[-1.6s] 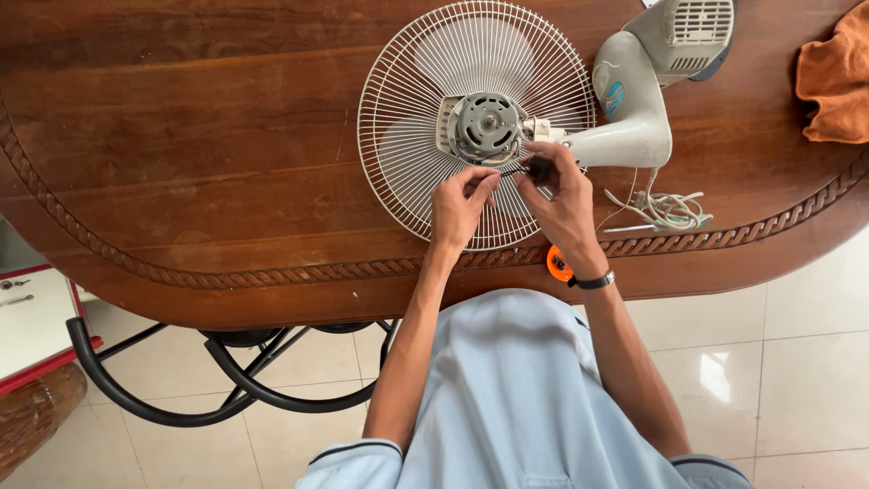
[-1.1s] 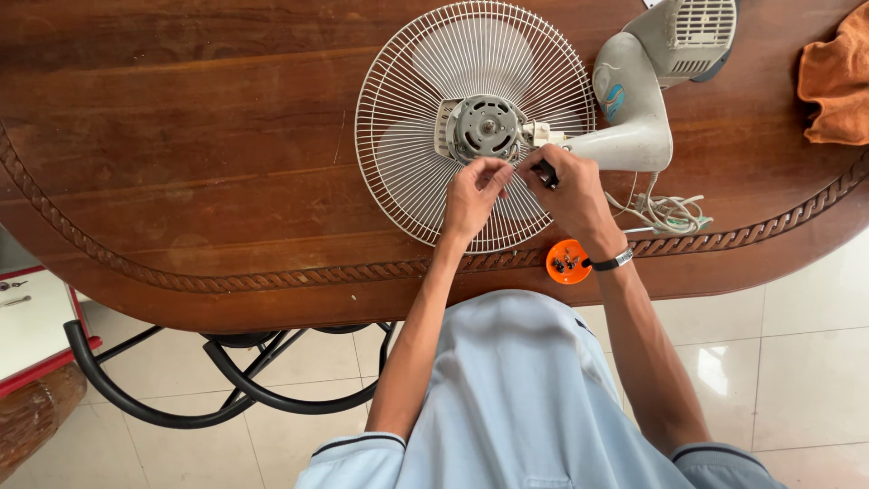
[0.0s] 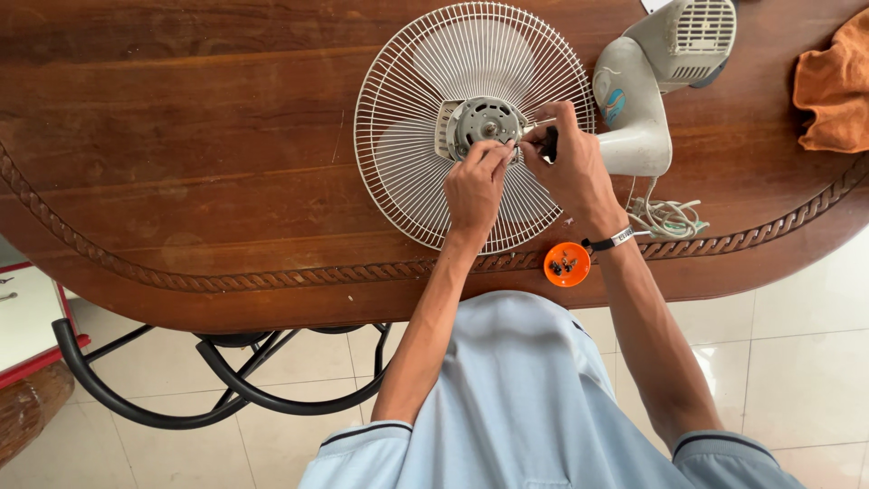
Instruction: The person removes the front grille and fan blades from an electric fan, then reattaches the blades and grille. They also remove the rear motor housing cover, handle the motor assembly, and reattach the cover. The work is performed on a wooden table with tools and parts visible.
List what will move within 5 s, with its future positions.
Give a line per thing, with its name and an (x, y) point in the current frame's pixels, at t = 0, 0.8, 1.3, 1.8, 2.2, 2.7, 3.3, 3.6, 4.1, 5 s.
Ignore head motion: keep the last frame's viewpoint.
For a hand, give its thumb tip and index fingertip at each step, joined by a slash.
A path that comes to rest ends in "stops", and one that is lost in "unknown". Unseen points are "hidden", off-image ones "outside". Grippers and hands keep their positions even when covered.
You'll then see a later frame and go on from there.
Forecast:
small black capacitor: (547, 144) (550, 143) (534, 134) (533, 136) (537, 131) (538, 127) (536, 127) (526, 120) (518, 123) (515, 127)
left hand: (509, 152)/(505, 149) (509, 149)/(503, 141) (508, 147)/(495, 133) (509, 148)/(500, 134) (508, 150)/(503, 132) (507, 157)/(507, 133) (513, 148)/(502, 139) (516, 146)/(503, 140) (496, 140)/(500, 127) (501, 142)/(503, 122)

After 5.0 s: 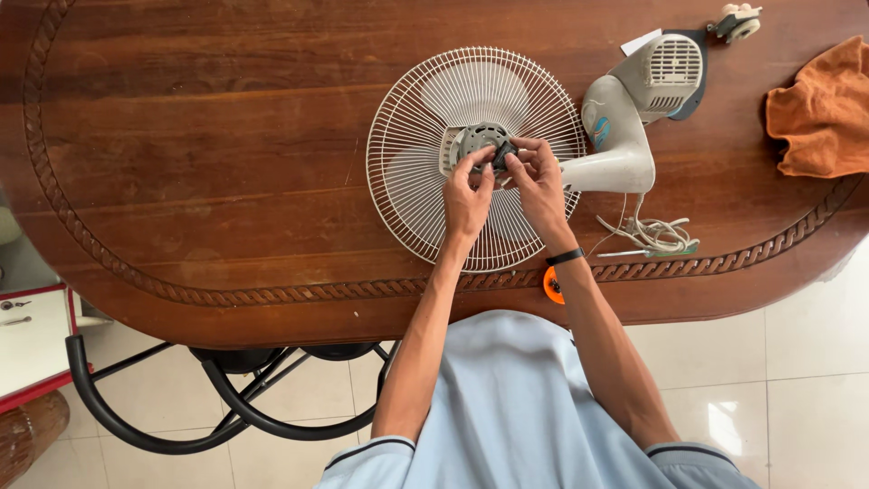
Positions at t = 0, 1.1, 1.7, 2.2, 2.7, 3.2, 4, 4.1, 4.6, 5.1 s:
grey vented motor cover: (661, 75) (661, 75) (661, 75) (661, 75) (661, 75) (675, 66) (560, 136) (544, 148) (529, 145) (526, 154)
left hand: (490, 168)/(492, 151) (493, 151)/(493, 147) (514, 162)/(500, 145) (507, 159)/(496, 133) (502, 156)/(494, 134) (508, 163)/(496, 139) (516, 167)/(473, 135) (521, 176)/(477, 136) (507, 175)/(479, 133) (460, 167)/(466, 155)
right hand: (509, 157)/(512, 143) (512, 149)/(515, 147) (523, 167)/(522, 152) (536, 181)/(534, 170) (643, 157)/(642, 149) (637, 83)/(716, 48) (584, 185)/(629, 91) (573, 194)/(597, 99) (568, 193)/(577, 102) (557, 202)/(559, 107)

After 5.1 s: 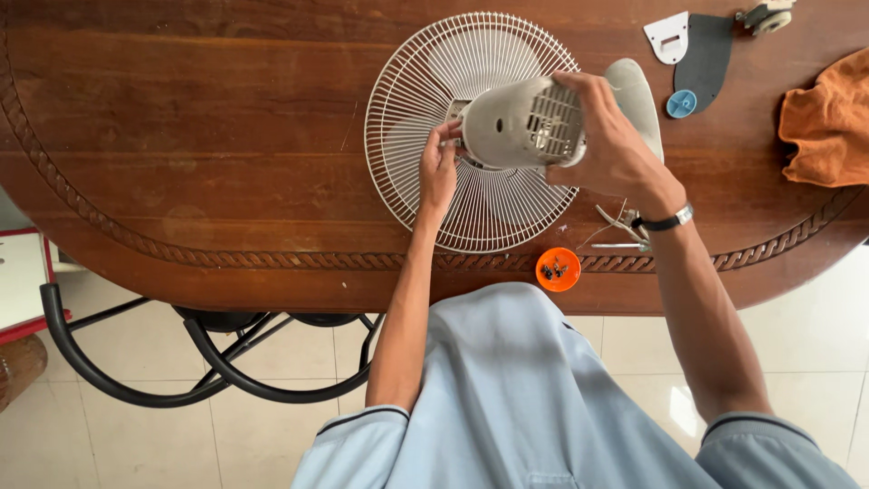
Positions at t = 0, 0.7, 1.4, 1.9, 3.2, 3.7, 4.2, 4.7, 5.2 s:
grey vented motor cover: (523, 124) (496, 123) (497, 117) (499, 116) (499, 111) (502, 108) (501, 112) (505, 113) (510, 107)
left hand: (453, 137)/(461, 125) (440, 146)/(443, 127) (445, 116)/(452, 103) (485, 144)/(453, 98) (481, 165)/(449, 106) (481, 162)/(451, 103) (478, 159)/(451, 100) (463, 154)/(455, 103) (465, 145)/(462, 96)
right hand: (551, 177)/(562, 74) (518, 170)/(520, 76) (532, 108)/(537, 83) (522, 111)/(549, 90) (496, 172)/(499, 169) (494, 170)/(495, 170) (494, 169)/(501, 171) (494, 184)/(510, 183) (484, 156)/(515, 89)

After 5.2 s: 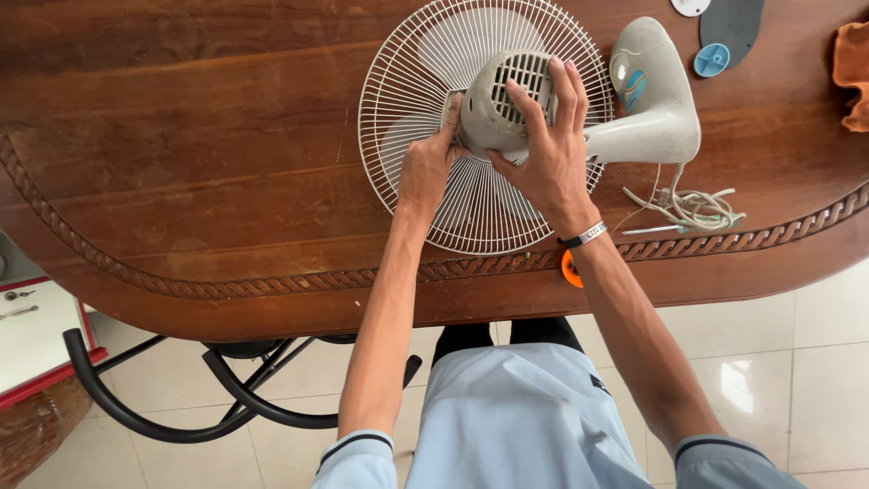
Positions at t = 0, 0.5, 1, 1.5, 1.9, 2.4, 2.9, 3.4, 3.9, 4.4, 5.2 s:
grey vented motor cover: (508, 105) (506, 113) (501, 109) (517, 119) (515, 126) (510, 141) (511, 152) (506, 154) stops
left hand: (465, 146)/(456, 97) (464, 154)/(454, 108) (525, 100)/(492, 60) (525, 102)/(527, 74) (527, 83)/(521, 87) (529, 102)/(523, 103) (528, 124)/(525, 120) (529, 110)/(516, 116) (534, 122)/(520, 124) (529, 122)/(517, 126) (522, 130)/(513, 131)
right hand: (486, 158)/(510, 87) (485, 169)/(498, 112) (560, 124)/(549, 93) (536, 94)/(530, 107) (537, 115)/(534, 119) (550, 130)/(529, 116) (547, 134)/(527, 130) (542, 139)/(529, 133) (530, 127)/(525, 131) (529, 125)/(529, 153) (545, 133)/(535, 144)

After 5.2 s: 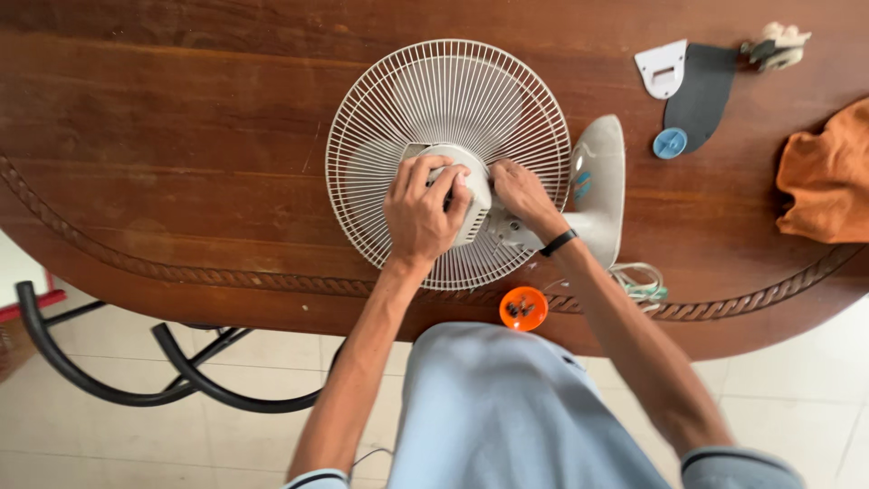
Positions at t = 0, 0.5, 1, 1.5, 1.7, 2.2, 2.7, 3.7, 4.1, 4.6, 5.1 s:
white electric fan: (464, 171) (463, 172) (465, 173) (468, 176) (467, 177) (468, 179) (467, 179) (468, 191) (462, 201) (461, 194) (455, 190)
grey vented motor cover: (454, 196) (455, 197) (455, 196) (466, 203) (464, 207) (467, 219) (470, 222) (490, 218) (487, 229) (475, 223) (467, 214)
left hand: (462, 179)/(458, 174) (469, 185)/(466, 178) (462, 184)/(464, 178) (479, 198)/(477, 189) (479, 199)/(477, 193) (440, 181)/(448, 163) (440, 189)/(443, 164) (449, 167)/(440, 162) (457, 210)/(442, 144) (457, 207)/(445, 167) (449, 147)/(444, 186)
right hand: (502, 170)/(493, 177) (500, 165)/(489, 167) (502, 169)/(491, 165) (485, 154)/(479, 159) (486, 159)/(480, 158) (481, 159)/(481, 169) (476, 156)/(482, 165) (461, 161)/(486, 165) (454, 171)/(485, 172) (471, 179)/(473, 186) (465, 174)/(465, 182)

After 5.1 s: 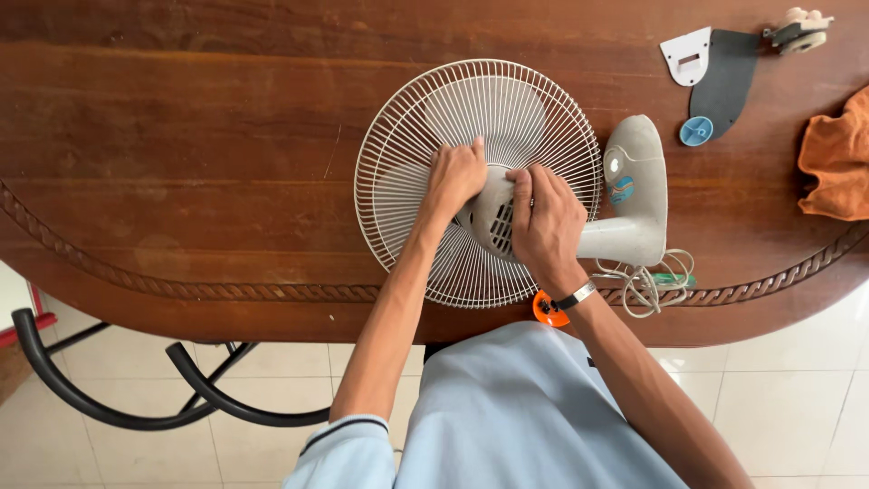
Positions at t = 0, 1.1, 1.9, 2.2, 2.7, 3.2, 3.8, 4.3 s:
grey vented motor cover: (511, 213) (500, 204) (499, 187) (500, 185) (497, 184) (501, 183) (503, 176) (497, 157)
left hand: (478, 143)/(474, 184) (449, 183)/(441, 187) (457, 202)/(452, 200) (455, 219)/(436, 198) (384, 237)/(373, 238) (373, 246)/(380, 236) (382, 253)/(379, 233) (367, 206)/(370, 204)
right hand: (522, 173)/(517, 181) (524, 160)/(535, 179) (552, 140)/(540, 154) (561, 137)/(547, 153) (550, 249)/(562, 205) (540, 234)/(562, 197) (548, 235)/(545, 186) (540, 218)/(533, 176)

